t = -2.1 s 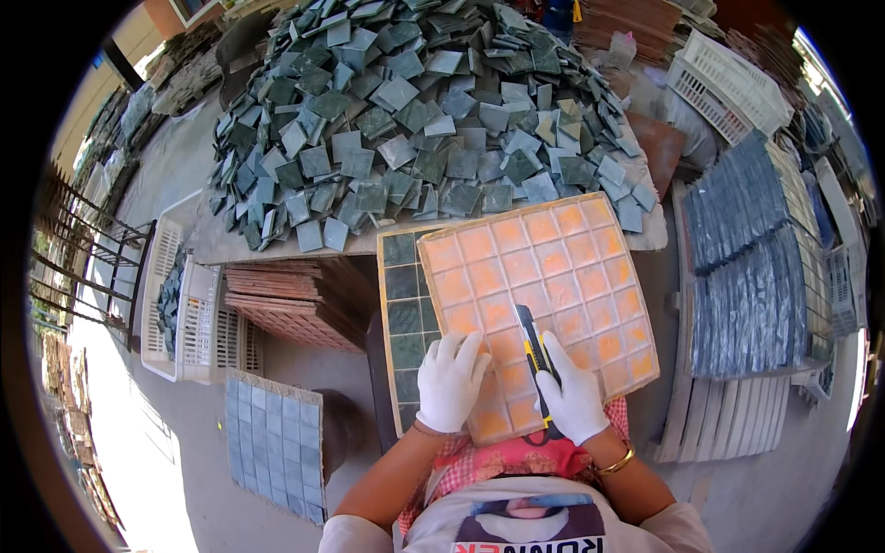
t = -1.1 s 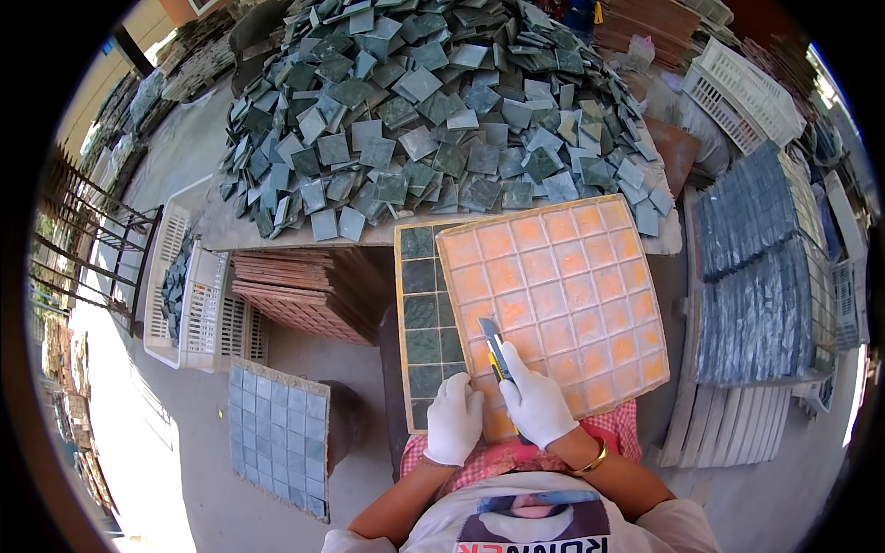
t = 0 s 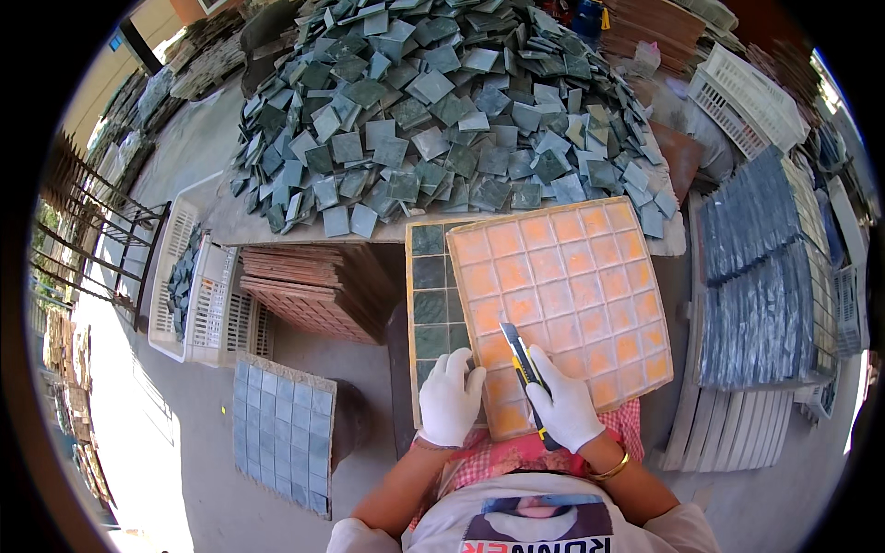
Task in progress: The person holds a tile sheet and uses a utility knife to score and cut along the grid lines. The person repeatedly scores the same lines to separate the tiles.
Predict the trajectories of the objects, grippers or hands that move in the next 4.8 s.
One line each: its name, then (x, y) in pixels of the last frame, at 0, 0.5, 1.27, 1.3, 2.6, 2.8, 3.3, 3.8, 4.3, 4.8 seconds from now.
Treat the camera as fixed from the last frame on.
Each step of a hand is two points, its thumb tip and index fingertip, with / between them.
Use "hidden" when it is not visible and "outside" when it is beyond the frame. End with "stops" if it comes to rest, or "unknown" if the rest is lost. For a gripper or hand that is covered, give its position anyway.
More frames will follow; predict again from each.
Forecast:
yellow and black utility knife: (530, 382) (550, 365) (521, 345) (519, 345) (573, 329) (578, 323) (568, 330) (570, 325) (557, 325) (547, 338)
left hand: (479, 369)/(471, 356) (470, 332)/(466, 332) (491, 377)/(471, 374) (490, 376)/(471, 374) (493, 352)/(470, 346) (514, 336)/(502, 325) (516, 365)/(512, 363) stops
right hand: (532, 386)/(534, 347) (551, 371)/(557, 329) (525, 347)/(531, 304) (523, 347)/(530, 305) (569, 333)/(575, 296) (579, 324)/(584, 285) (567, 331)/(576, 294) (572, 323)/(578, 288) (557, 329)/(566, 292) (550, 335)/(558, 298)

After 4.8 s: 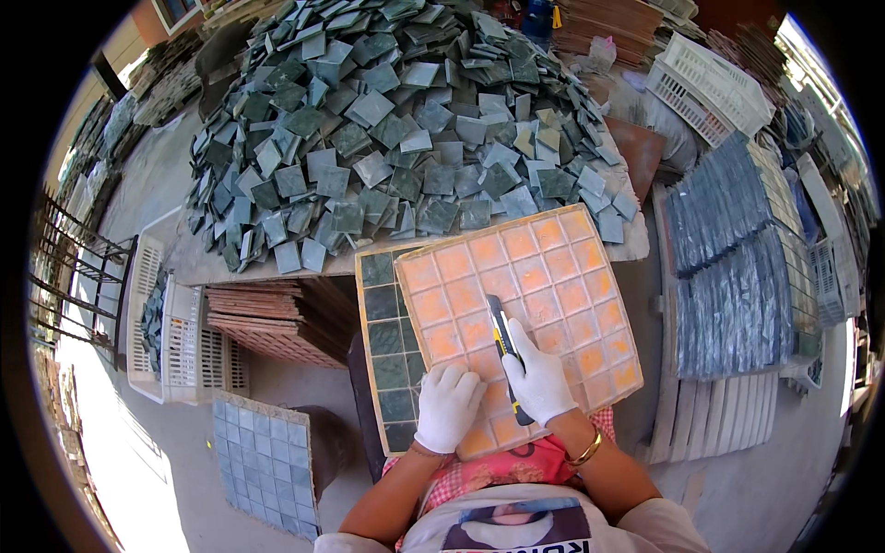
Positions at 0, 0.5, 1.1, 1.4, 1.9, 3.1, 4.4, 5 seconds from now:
yellow and black utility knife: (509, 357) (509, 354) (539, 359) (506, 349) (497, 345) (517, 362) (542, 337) (543, 344)
left hand: (480, 387)/(477, 383) (480, 386)/(476, 383) (480, 386)/(478, 379) (486, 410)/(485, 390) (468, 407)/(467, 394) (461, 404)/(460, 393) stops
right hand: (511, 354)/(516, 315) (510, 353)/(513, 316) (538, 368)/(543, 325) (507, 354)/(506, 315) (501, 352)/(485, 315) (524, 369)/(496, 344) (554, 348)/(524, 323) (555, 345)/(525, 321)

